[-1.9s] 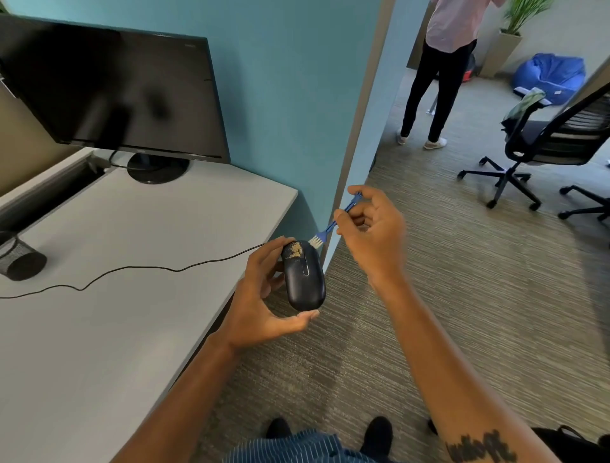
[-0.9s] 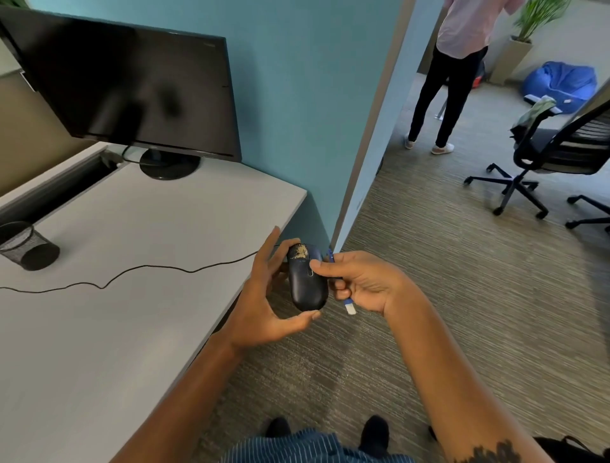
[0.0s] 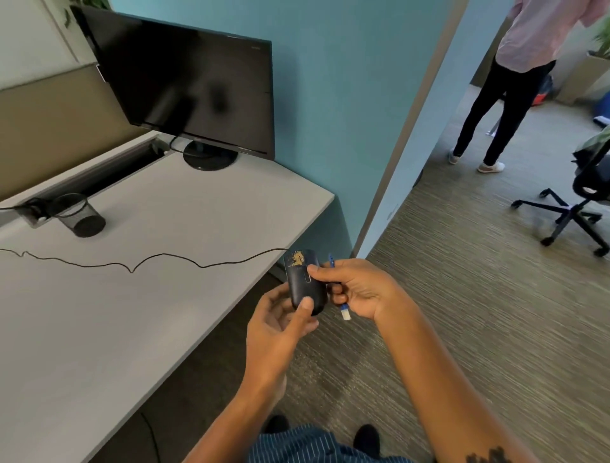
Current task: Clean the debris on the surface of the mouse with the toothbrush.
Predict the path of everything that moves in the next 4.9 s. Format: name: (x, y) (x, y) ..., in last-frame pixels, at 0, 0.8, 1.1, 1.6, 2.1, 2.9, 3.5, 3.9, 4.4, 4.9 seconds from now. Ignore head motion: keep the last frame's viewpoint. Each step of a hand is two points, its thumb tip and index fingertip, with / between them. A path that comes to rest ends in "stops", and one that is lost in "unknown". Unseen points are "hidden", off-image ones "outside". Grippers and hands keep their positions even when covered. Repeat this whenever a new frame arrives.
black wired computer mouse: (304, 282) (319, 277) (323, 275) (338, 280) (329, 276) (315, 267) (313, 263) (314, 261) (314, 258) (312, 256)
small blue toothbrush: (338, 288) (354, 281) (375, 254) (373, 215) (329, 228) (320, 214) (333, 209) (324, 217) (325, 207) (331, 207)
left hand: (309, 295)/(290, 284) (328, 283)/(311, 276) (332, 280)/(311, 269) (345, 286)/(332, 268) (334, 283)/(323, 264) (319, 272)/(311, 255) (317, 269)/(309, 251) (318, 267)/(311, 250) stops
right hand: (308, 274)/(312, 275) (324, 267)/(328, 272) (367, 234)/(353, 244) (377, 198)/(366, 199) (328, 218)/(328, 211) (321, 205)/(322, 199) (334, 200)/(336, 195) (325, 207)/(326, 199) (325, 197)/(329, 189) (331, 196)/(335, 190)

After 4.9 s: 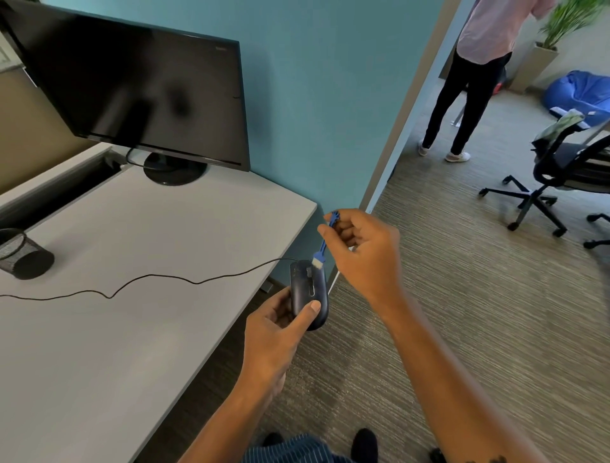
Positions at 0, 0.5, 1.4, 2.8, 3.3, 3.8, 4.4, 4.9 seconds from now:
black wired computer mouse: (309, 293) (305, 287) (304, 281) (311, 283) stops
small blue toothbrush: (327, 240) (320, 249) (323, 249) (314, 229) (303, 233) (320, 226) (314, 241) (318, 231)
left hand: (318, 304)/(304, 286) (315, 295)/(300, 280) (315, 287)/(300, 274) (321, 292)/(304, 274) stops
right hand: (326, 227)/(331, 219) (320, 236)/(325, 225) (323, 237)/(323, 234) (314, 217)/(315, 212) (302, 218)/(304, 212) (319, 215)/(321, 212) (313, 230)/(314, 225) (320, 221)/(319, 217)

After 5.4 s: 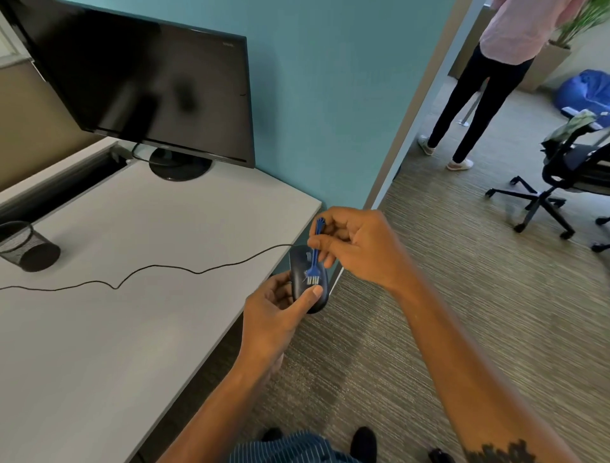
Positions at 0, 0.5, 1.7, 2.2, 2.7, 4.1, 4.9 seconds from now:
black wired computer mouse: (308, 278) (309, 277) (307, 286) (307, 292) (309, 295) (310, 298) (311, 305)
small blue toothbrush: (316, 252) (320, 240) (321, 261) (322, 259) (321, 259) (335, 257) (342, 242)
left hand: (318, 284)/(299, 268) (318, 283)/(300, 267) (319, 294)/(300, 277) (319, 301)/(297, 279) (322, 307)/(299, 280) (322, 311)/(298, 281) (328, 322)/(300, 288)
right hand: (315, 239)/(314, 235) (320, 230)/(319, 226) (320, 249)/(317, 248) (326, 247)/(319, 247) (323, 247)/(317, 246) (339, 245)/(339, 240) (341, 232)/(343, 229)

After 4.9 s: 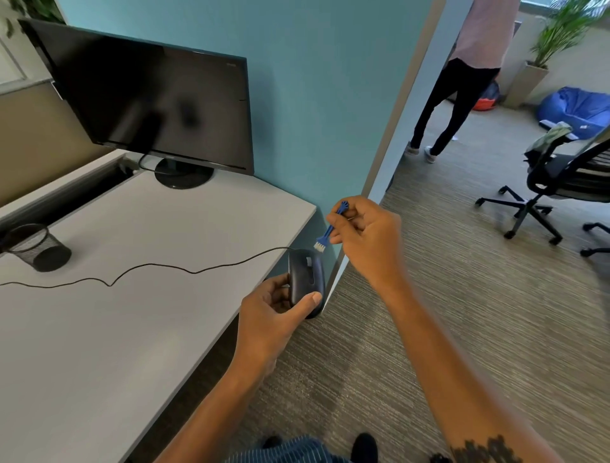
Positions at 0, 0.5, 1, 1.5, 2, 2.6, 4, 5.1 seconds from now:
small blue toothbrush: (332, 226) (315, 235) (281, 257) (304, 225) (314, 218) (314, 216) (342, 239) (328, 229)
left hand: (321, 291)/(296, 270) (320, 297)/(300, 279) (320, 299)/(303, 282) (318, 299)/(300, 279) (321, 300)/(299, 274) (322, 304)/(301, 277) (309, 278)/(295, 265) (320, 283)/(299, 266)
right hand: (331, 217)/(333, 215) (314, 225)/(314, 220) (274, 245)/(268, 238) (303, 211)/(304, 206) (316, 206)/(317, 203) (313, 205)/(314, 203) (344, 229)/(344, 226) (330, 216)/(331, 214)

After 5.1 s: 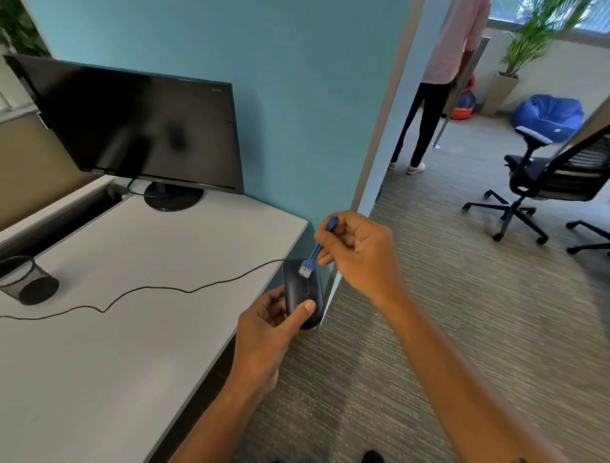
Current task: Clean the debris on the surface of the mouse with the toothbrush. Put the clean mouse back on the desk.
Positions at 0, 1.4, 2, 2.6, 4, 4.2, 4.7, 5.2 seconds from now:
black wired computer mouse: (303, 292) (298, 283) (301, 288) (287, 283) (273, 287) (245, 299) (170, 324) (135, 319)
small blue toothbrush: (319, 246) (339, 280) (314, 251) (313, 259) (317, 295) (289, 300) (216, 320) (169, 306)
left hand: (315, 301)/(293, 284) (306, 296)/(291, 283) (316, 303)/(292, 282) (299, 294)/(281, 280) (287, 292)/(267, 288) (257, 304)/(246, 297) (184, 330)/(175, 323) (146, 325)/(141, 321)
right hand: (321, 233)/(321, 231) (345, 271)/(345, 267) (319, 242)/(320, 237) (320, 248)/(321, 244) (287, 289)/(287, 285) (260, 299)/(259, 293) (187, 324)/(186, 317) (149, 318)/(150, 314)

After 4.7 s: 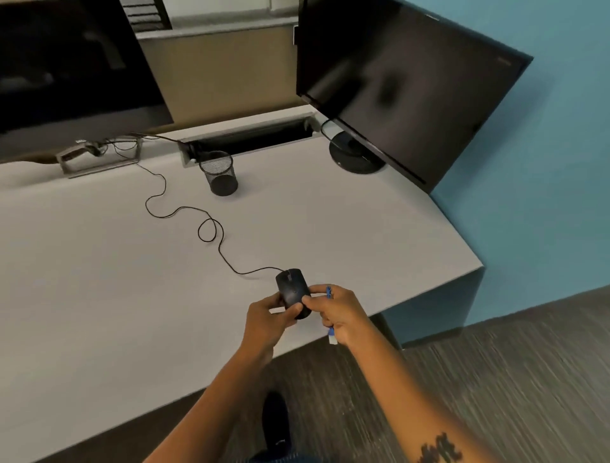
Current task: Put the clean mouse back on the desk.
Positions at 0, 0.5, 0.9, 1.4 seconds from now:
black wired computer mouse: (294, 290) (270, 259) (264, 256) (262, 258)
small blue toothbrush: (331, 316) (299, 265) (291, 260) (293, 252)
left hand: (302, 306)/(298, 294) (275, 271)/(273, 265) (268, 266)/(265, 272) (260, 271)/(255, 268)
right hand: (307, 301)/(309, 292) (280, 265)/(282, 261) (271, 263)/(274, 260) (278, 250)/(277, 256)

